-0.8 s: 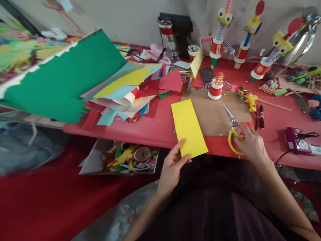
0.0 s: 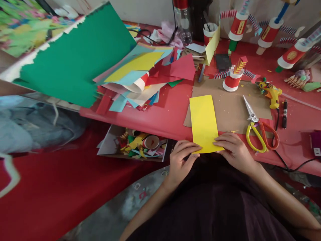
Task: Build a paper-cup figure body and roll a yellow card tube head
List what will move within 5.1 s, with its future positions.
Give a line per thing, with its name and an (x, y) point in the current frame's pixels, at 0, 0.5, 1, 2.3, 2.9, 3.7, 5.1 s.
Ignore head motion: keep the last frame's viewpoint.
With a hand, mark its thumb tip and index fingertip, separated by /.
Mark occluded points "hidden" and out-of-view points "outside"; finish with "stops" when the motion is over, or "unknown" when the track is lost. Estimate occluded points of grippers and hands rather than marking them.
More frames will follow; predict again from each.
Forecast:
yellow card rectangle: (204, 124) (203, 120) (205, 122) (205, 134) (200, 134) (197, 135) (201, 135)
left hand: (197, 151)/(201, 150) (197, 126)/(197, 125) (197, 138)/(203, 136) (205, 136)/(199, 139) (197, 133)/(196, 133) (192, 137)/(192, 136) (197, 139)/(193, 140)
right hand: (217, 147)/(212, 146) (217, 122)/(216, 117) (208, 121)/(215, 107) (212, 130)/(207, 130) (218, 135)/(214, 127) (207, 138)/(212, 129) (216, 133)/(212, 136)

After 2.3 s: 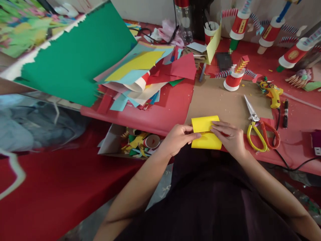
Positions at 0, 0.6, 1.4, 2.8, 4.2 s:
yellow card rectangle: (206, 133) (202, 133) (200, 134) (204, 134) (204, 134)
left hand: (207, 135)/(201, 138) (199, 131)/(197, 132) (193, 136)/(193, 135) (198, 137)/(194, 139) (198, 135)/(185, 127)
right hand: (214, 129)/(208, 129) (219, 134)/(215, 126) (208, 137)/(214, 128) (217, 132)/(214, 135) (217, 134)/(214, 131)

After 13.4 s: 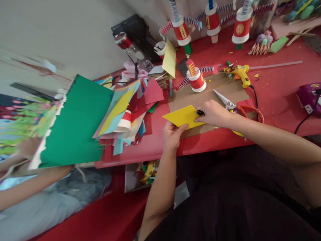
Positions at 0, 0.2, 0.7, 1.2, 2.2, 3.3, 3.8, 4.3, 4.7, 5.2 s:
yellow card rectangle: (184, 117) (183, 118) (185, 118) (184, 121) (186, 122) (183, 109) stops
black marker pen: (201, 112) (201, 113) (225, 105) (214, 109) (254, 98) (188, 144) (192, 143) (195, 126) (191, 126) (199, 141)
large light blue sheet: (116, 120) (116, 120) (116, 120) (116, 120) (116, 120) (113, 118) (67, 98) (139, 152) (175, 148) (175, 160)
left hand: (188, 124)/(180, 118) (189, 125)/(180, 119) (190, 125)/(180, 115) (190, 125)/(179, 115) (195, 148)/(171, 116) (119, 129)/(110, 122) (20, 144)/(25, 144) (152, 182)/(154, 181) (157, 189)/(166, 185) (203, 142)/(198, 127)
right hand: (197, 120)/(197, 117) (196, 120)/(198, 119) (222, 79)/(220, 107) (201, 98)/(210, 115) (250, 87)/(248, 99) (211, 141)/(199, 140) (213, 141)/(201, 139) (214, 135)/(211, 126) (205, 139)/(210, 127) (211, 153)/(209, 149)

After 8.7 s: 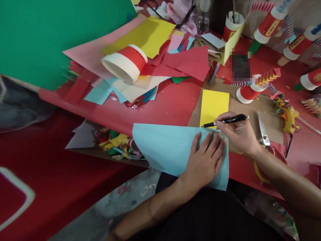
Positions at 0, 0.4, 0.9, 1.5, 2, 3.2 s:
black marker pen: (226, 121) (224, 122) (224, 121) (227, 122) (237, 123) (276, 159)
left hand: (222, 155)/(225, 141) (222, 155)/(225, 140) (221, 155)/(225, 140) (221, 156)/(226, 141) (220, 155)/(226, 140) (195, 140)/(191, 124)
right hand: (217, 122)/(215, 124) (216, 124)/(214, 125) (216, 121)/(214, 124) (218, 123)/(217, 125) (227, 123)/(226, 126) (266, 156)/(260, 148)

